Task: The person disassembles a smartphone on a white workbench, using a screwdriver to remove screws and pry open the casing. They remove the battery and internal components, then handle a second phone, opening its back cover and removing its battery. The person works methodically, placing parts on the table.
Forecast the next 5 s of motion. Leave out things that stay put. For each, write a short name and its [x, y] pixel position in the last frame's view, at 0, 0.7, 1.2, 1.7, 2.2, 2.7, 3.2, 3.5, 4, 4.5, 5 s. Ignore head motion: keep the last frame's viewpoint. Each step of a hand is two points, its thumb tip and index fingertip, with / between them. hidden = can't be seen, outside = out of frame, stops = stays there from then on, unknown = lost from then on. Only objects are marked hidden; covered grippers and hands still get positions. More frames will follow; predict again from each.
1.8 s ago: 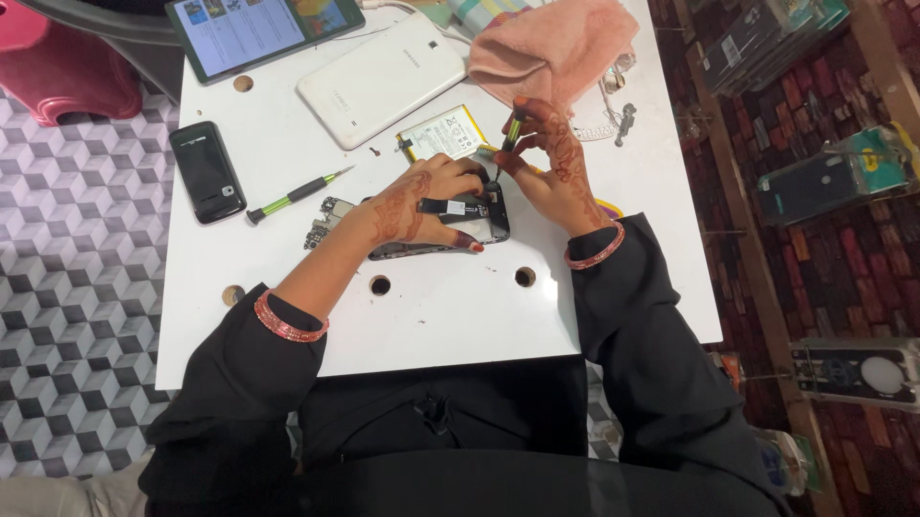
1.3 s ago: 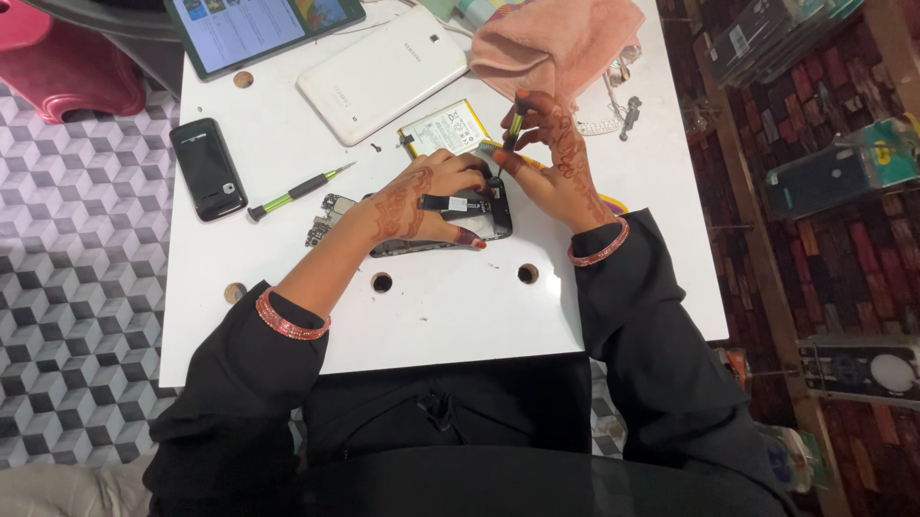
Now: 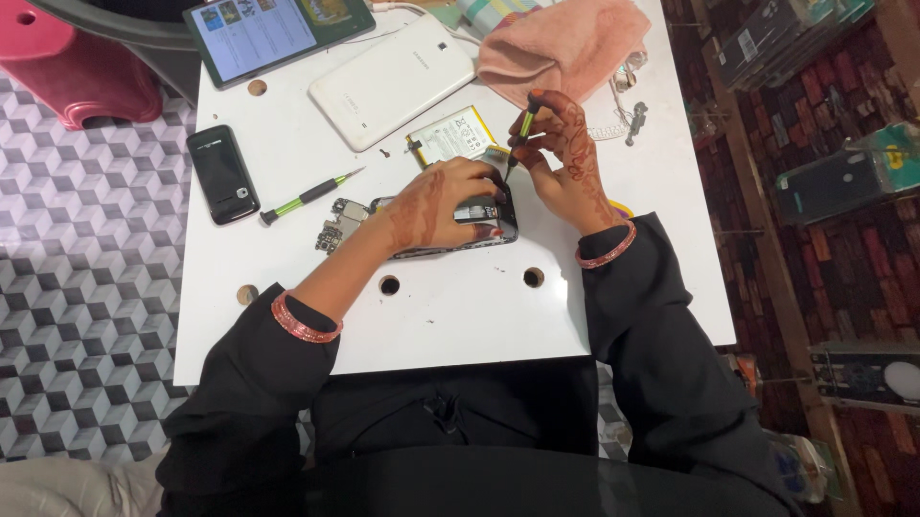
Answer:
right hand: [520, 154]/[537, 97] [523, 155]/[530, 96] [511, 155]/[523, 100] [503, 157]/[518, 105] [519, 158]/[529, 94] [526, 156]/[529, 96] stops

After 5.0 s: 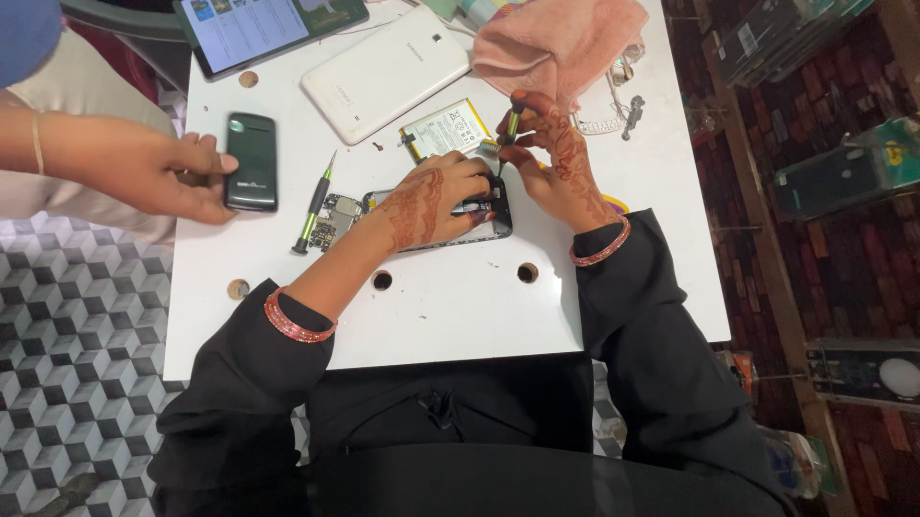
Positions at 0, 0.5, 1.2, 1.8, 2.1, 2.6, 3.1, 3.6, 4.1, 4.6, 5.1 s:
green and black precision screwdriver: [510, 131] [510, 134] [514, 133] [522, 131] [520, 131] [521, 124] [538, 107] [533, 110] stops
left hand: [482, 221]/[490, 198] [486, 221]/[489, 198] [485, 224]/[486, 202] [494, 213]/[475, 193] [482, 193]/[469, 174] [424, 148]/[427, 150] [370, 155]/[366, 169] [369, 138]/[377, 144] [371, 142]/[373, 148] [371, 160]/[379, 141] [361, 142]/[376, 131]
right hand: [508, 153]/[518, 95] [500, 156]/[512, 101] [520, 157]/[520, 97] [528, 159]/[544, 87] [518, 160]/[546, 89] [519, 144]/[537, 88] [533, 128]/[547, 76] [527, 130]/[544, 76] [525, 131]/[538, 79] stops

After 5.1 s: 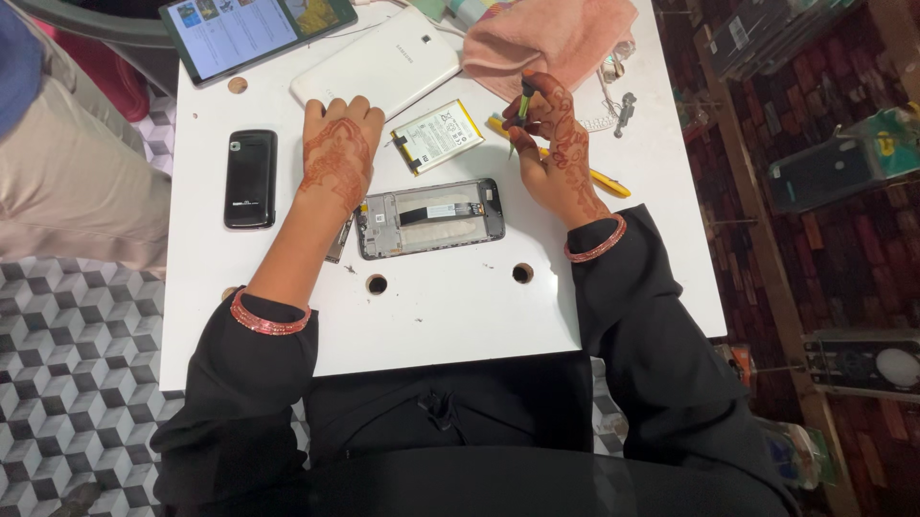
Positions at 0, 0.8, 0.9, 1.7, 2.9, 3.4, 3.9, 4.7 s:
green and black precision screwdriver: [522, 112] [523, 142] [521, 149] [513, 147] [514, 148] [503, 158] [509, 157] [519, 154]
left hand: [357, 144]/[373, 133] [463, 250]/[481, 196] [463, 247]/[480, 196] [461, 240]/[482, 198] [464, 241]/[484, 199] [466, 240]/[486, 197] [464, 241]/[484, 201] [467, 233]/[487, 205]
right hand: [518, 130]/[530, 76] [516, 158]/[547, 96] [516, 164]/[545, 102] [509, 165]/[528, 109] [512, 168]/[527, 113] [495, 175]/[498, 136] [504, 185]/[521, 142] [529, 179]/[534, 133]

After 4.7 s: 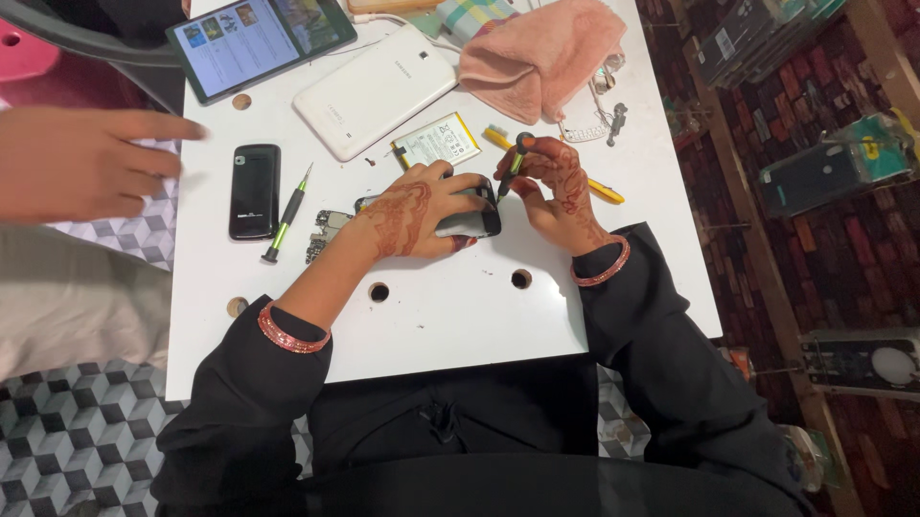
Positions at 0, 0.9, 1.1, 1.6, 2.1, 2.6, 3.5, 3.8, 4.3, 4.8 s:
green and black precision screwdriver: [513, 165] [513, 164] [514, 166] [517, 162] [531, 152] [532, 150] [500, 186] [498, 186] [479, 191] [475, 200]
left hand: [463, 244]/[483, 216] [463, 243]/[487, 217] [463, 244]/[488, 216] [462, 244]/[485, 217] [465, 245]/[488, 205] [466, 244]/[486, 208] [469, 244]/[468, 197] [473, 244]/[465, 187] [485, 238]/[471, 178] [484, 238]/[472, 179]
right hand: [524, 190]/[527, 145] [511, 187]/[523, 143] [528, 188]/[527, 134] [534, 190]/[531, 133] [538, 177]/[559, 107] [524, 171]/[550, 114] [499, 212]/[494, 141] [498, 206]/[485, 168] [506, 220]/[473, 178] [499, 224]/[475, 189]

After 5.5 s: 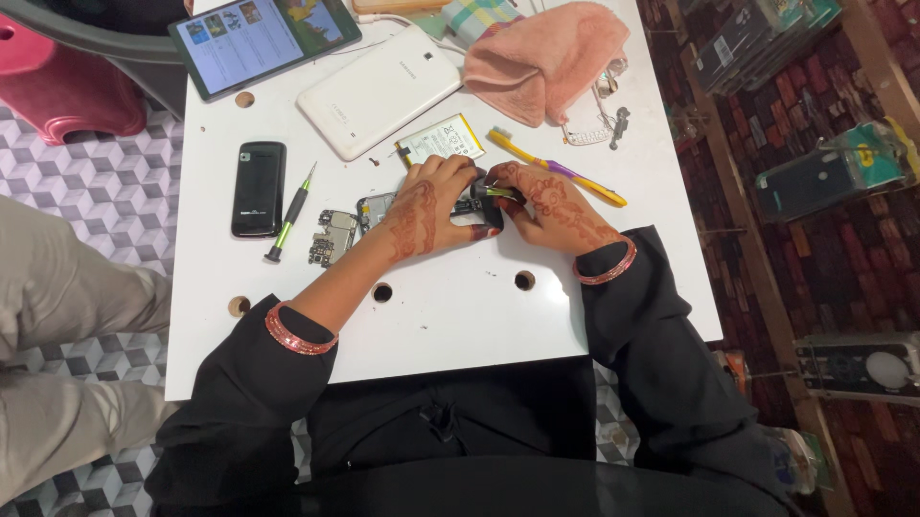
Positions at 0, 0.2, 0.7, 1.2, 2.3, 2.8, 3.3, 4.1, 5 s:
green and black precision screwdriver: [499, 192] [500, 195] [556, 144] [535, 160] [512, 177] [508, 181] [505, 174] [514, 148] [476, 182]
opened smartphone frame: [430, 213] [430, 211] [429, 212] [430, 214] [429, 215] [429, 214] [429, 221] [429, 221] [435, 231]
left hand: [490, 235]/[476, 180] [491, 235]/[475, 180] [491, 239]/[491, 213] [491, 239]/[483, 198] [488, 242]/[480, 208] [484, 245]/[478, 210] [364, 169]/[352, 148] [374, 193]/[367, 187] [395, 170]/[410, 154]
right hand: [506, 206]/[492, 179] [506, 210]/[492, 184] [544, 152]/[592, 102] [527, 170]/[561, 132] [506, 198]/[525, 165] [501, 201]/[525, 168] [505, 187]/[514, 164] [500, 180]/[530, 118] [466, 197]/[472, 181]

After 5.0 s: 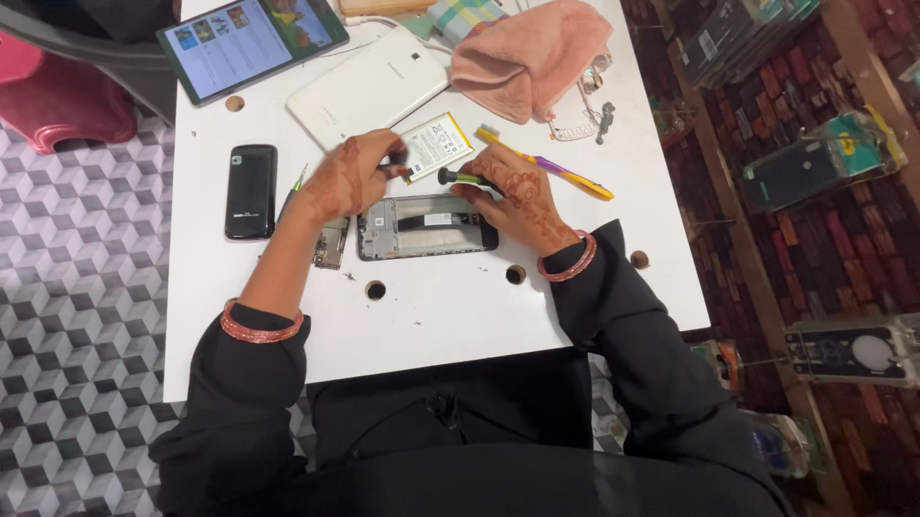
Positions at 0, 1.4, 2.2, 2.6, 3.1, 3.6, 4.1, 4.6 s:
green and black precision screwdriver: [467, 178] [482, 159] [460, 193] [455, 199] [450, 190] [479, 165] stops
left hand: [387, 167]/[401, 151] [453, 196]/[449, 192] [438, 244]/[417, 225] [436, 244]/[411, 221] [451, 243]/[422, 209] [470, 257]/[469, 201] stops
right hand: [457, 193]/[464, 177] [492, 169]/[482, 148] [465, 208]/[457, 192] [459, 210]/[454, 196] [479, 205]/[458, 187] [490, 181]/[484, 171] stops

